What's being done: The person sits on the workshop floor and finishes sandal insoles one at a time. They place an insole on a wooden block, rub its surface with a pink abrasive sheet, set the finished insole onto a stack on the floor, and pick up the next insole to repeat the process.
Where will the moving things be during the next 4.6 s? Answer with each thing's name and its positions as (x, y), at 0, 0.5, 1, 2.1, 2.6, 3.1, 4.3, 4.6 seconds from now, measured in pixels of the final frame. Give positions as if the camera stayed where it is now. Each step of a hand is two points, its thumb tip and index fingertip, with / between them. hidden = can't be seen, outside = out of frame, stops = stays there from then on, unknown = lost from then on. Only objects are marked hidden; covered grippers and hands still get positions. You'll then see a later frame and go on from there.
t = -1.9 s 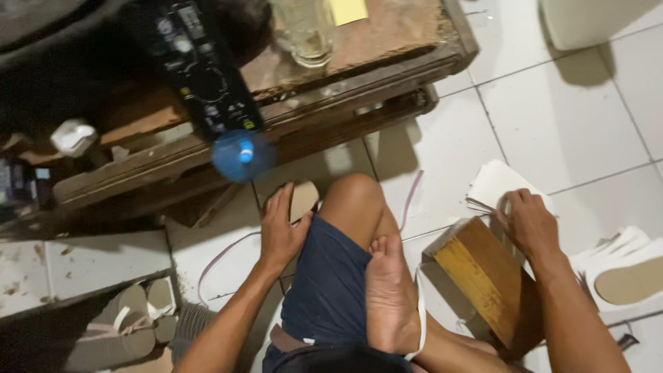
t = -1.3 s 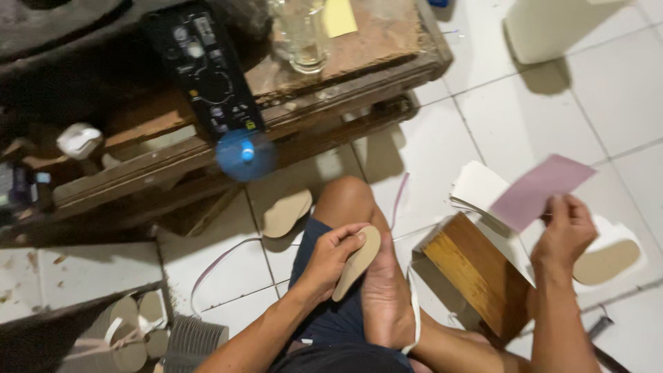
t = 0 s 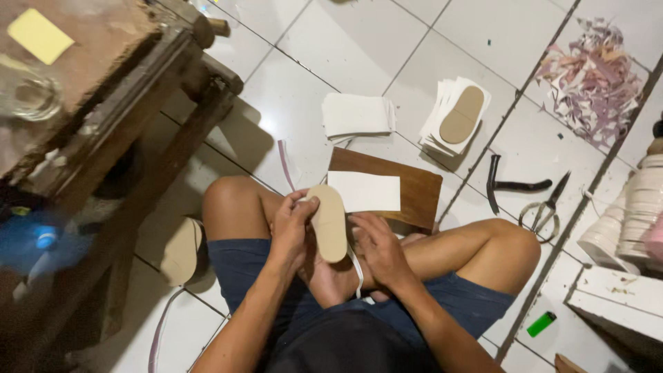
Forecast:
tan insole: (328, 223) (361, 201) (371, 188) (371, 197) hidden hidden hidden hidden
pink sheet with white back: (365, 192) (365, 192) (365, 192) (370, 200) (384, 230) (376, 238) (365, 198) (389, 193)
left hand: (313, 199)/(313, 191) (340, 189)/(333, 188) (344, 189)/(339, 198) (375, 221)/(390, 196) (364, 205)/(369, 205) (361, 209)/(365, 202) (343, 228)/(361, 194) (336, 243)/(341, 225)
right hand: (354, 231)/(350, 217) (383, 218)/(383, 206) (394, 206)/(403, 189) (424, 204)/(424, 191) (409, 210)/(403, 209) (398, 218)/(393, 218) (390, 196)/(388, 189) (323, 207)/(321, 170)

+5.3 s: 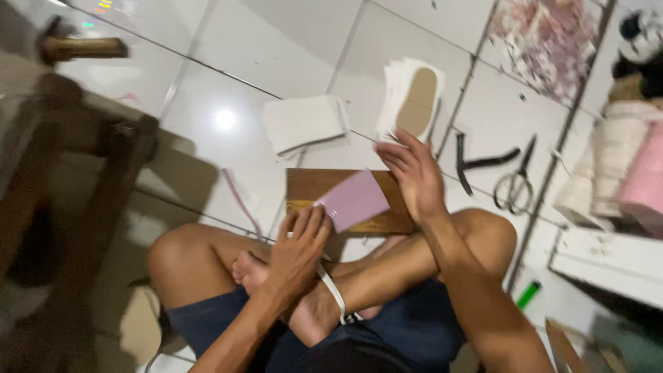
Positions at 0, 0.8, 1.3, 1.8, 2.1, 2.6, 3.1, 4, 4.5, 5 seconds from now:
tan insole: hidden (349, 253) (446, 141) (410, 97) (410, 97) (410, 97) (410, 97) (408, 125) (407, 139) (323, 259)
pink sheet with white back: (351, 202) (348, 252) (449, 140) (410, 98) (410, 98) (410, 98) (410, 98) (409, 125) (409, 139) (323, 259)
stack of insoles on white sheets: (410, 104) (410, 104) (410, 104) (410, 104) (410, 104) (410, 104) (404, 108) (400, 100) (413, 114) (308, 245)
left hand: (318, 246)/(329, 211) (337, 263)/(335, 240) (303, 249)/(295, 226) (168, 281)/(165, 268) (123, 325)/(122, 315) (176, 292)/(167, 284) (393, 110)/(361, 90) (362, 55)/(385, 65) (399, 86)/(392, 88) (304, 295)/(254, 240)
right hand: (429, 144)/(400, 132) (377, 248)/(375, 245) (457, 170)/(455, 167) (400, 137)/(414, 116) (346, 136)/(350, 115) (362, 142)/(369, 123) (419, 100)/(424, 101) (385, 141)/(439, 82) (400, 149)/(402, 130) (325, 265)/(314, 246)

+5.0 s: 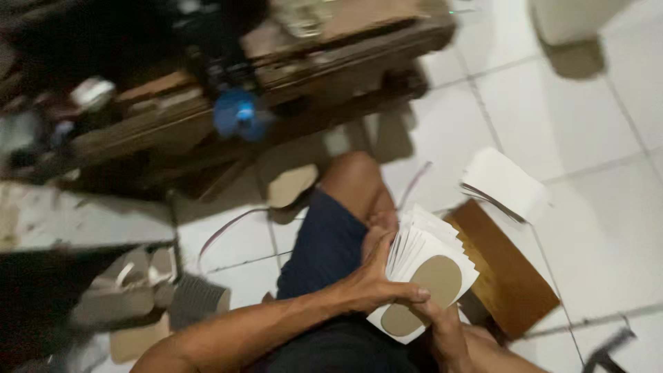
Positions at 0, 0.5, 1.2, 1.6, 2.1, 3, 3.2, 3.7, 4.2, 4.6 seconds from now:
tan insole: (426, 291) (246, 247) (213, 247) (222, 232) (245, 231) (229, 227) stops
pink sheet with white back: (426, 291) (246, 246) (215, 245) (222, 232) (246, 231) (230, 225) stops
stack of insoles on white sheets: (423, 269) (252, 247) (225, 242) (230, 232) (249, 233) (238, 232) stops
long pink strap: (412, 189) (412, 189) (412, 189) (296, 220) (281, 251) hidden hidden (508, 65) stops
long white strap: (413, 298) (413, 298) (413, 298) (413, 298) (413, 298) (413, 298) (413, 298) (428, 322) (537, 180) (546, 84)
left hand: (425, 294)/(408, 224) (234, 238)/(245, 225) (198, 235)/(219, 227) (208, 219)/(226, 207) (235, 219)/(240, 205) (248, 233)/(222, 207) (355, 280)/(364, 262) (424, 313)/(425, 307) (459, 126)/(468, 125) (320, 184)/(316, 165)
right hand: (420, 297)/(416, 275) (295, 255)/(300, 229) (288, 250)/(283, 237) (283, 246)/(276, 230) (288, 272)/(285, 268) unknown

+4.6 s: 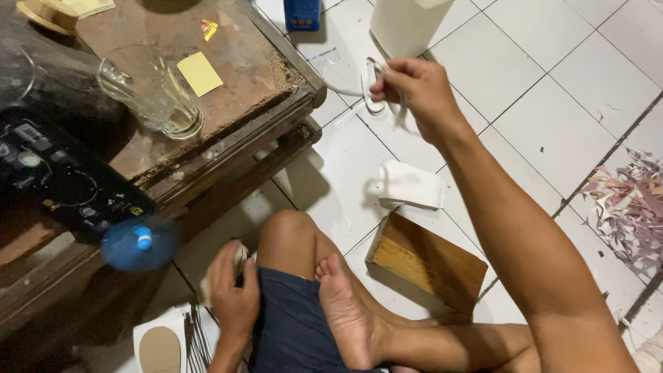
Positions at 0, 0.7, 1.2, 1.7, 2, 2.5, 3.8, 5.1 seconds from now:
long white strap: (402, 109) (334, 127) stops
tan insole: hidden hidden (229, 264) (243, 298) (244, 299) (335, 266) (416, 266) (411, 271)
pink sheet with white back: hidden (409, 183) (434, 162) (421, 227) (415, 248) (408, 258) (416, 265) (413, 271)
left hand: (250, 261)/(238, 245) (252, 271)/(241, 249) (227, 279)/(220, 264) (242, 315)/(226, 318) (239, 313)/(234, 314) (335, 296)/(329, 273) (393, 257)/(384, 264) (395, 274)/(380, 278)
right hand: (386, 65)/(377, 69) (411, 204)/(414, 188) (442, 164)/(444, 154) (436, 235)/(434, 227) (431, 254)/(429, 247) (430, 267)/(422, 257) (443, 282)/(448, 274) (417, 301)/(425, 271)

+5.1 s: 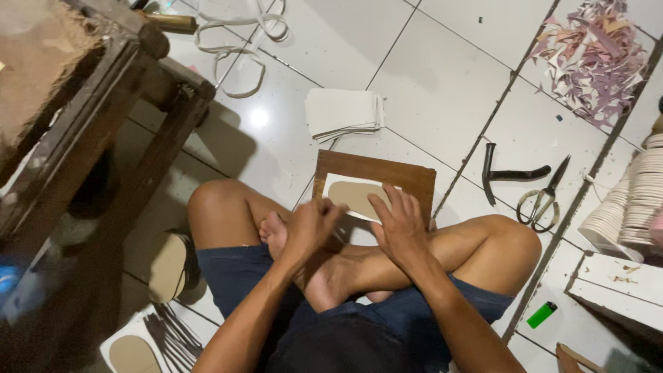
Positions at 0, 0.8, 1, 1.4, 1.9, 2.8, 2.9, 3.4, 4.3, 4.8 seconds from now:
pink sheet with white back: (360, 198) (369, 253) (365, 250) (360, 258) (363, 254) (361, 264) (363, 266) (341, 208) (358, 218) (369, 200)
left hand: (343, 207)/(333, 215) (342, 229)/(345, 229) (351, 238)/(349, 218) (360, 261)/(350, 209) (363, 261)/(353, 213) (340, 228)/(343, 230) (342, 232)/(344, 234) (346, 239)/(342, 217) (344, 230)/(347, 224) (351, 241)/(357, 241)
right hand: (372, 225)/(371, 194) (387, 230)/(381, 232) (383, 231)/(380, 231) (374, 248)/(379, 246) (376, 239)/(381, 237) (364, 246)/(368, 248) (364, 248)/(367, 249) (385, 219)/(388, 199) (378, 229)/(375, 230) (387, 220)/(381, 220)

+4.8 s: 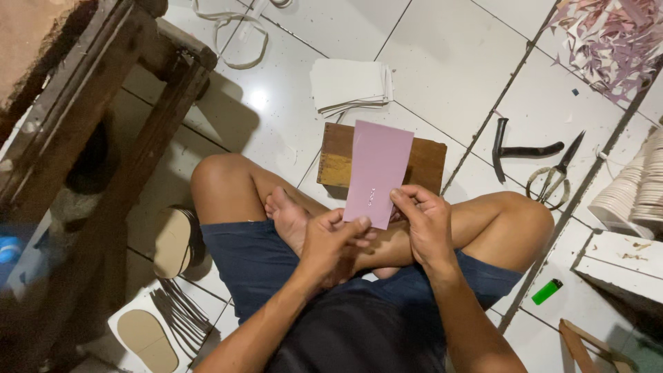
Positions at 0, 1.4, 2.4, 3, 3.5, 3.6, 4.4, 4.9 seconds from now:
tan insole: hidden hidden hidden hidden hidden hidden (366, 202) (389, 188)
pink sheet with white back: (377, 174) (359, 225) (374, 167) (395, 166) (384, 167) (384, 170) (365, 201) (390, 186)
left hand: (358, 215)/(364, 216) (364, 221)/(362, 184) (345, 211)/(364, 176) (331, 217)/(346, 201) (344, 210)/(361, 183) (353, 204)/(363, 180) (359, 194)/(359, 175) (361, 204)/(355, 172)
right hand: (395, 194)/(389, 195) (379, 216)/(384, 207) (404, 165)/(406, 156) (324, 193)/(319, 149) (434, 149)/(430, 123) (404, 184)/(412, 155) (395, 215)/(391, 213) (409, 204)/(408, 195)

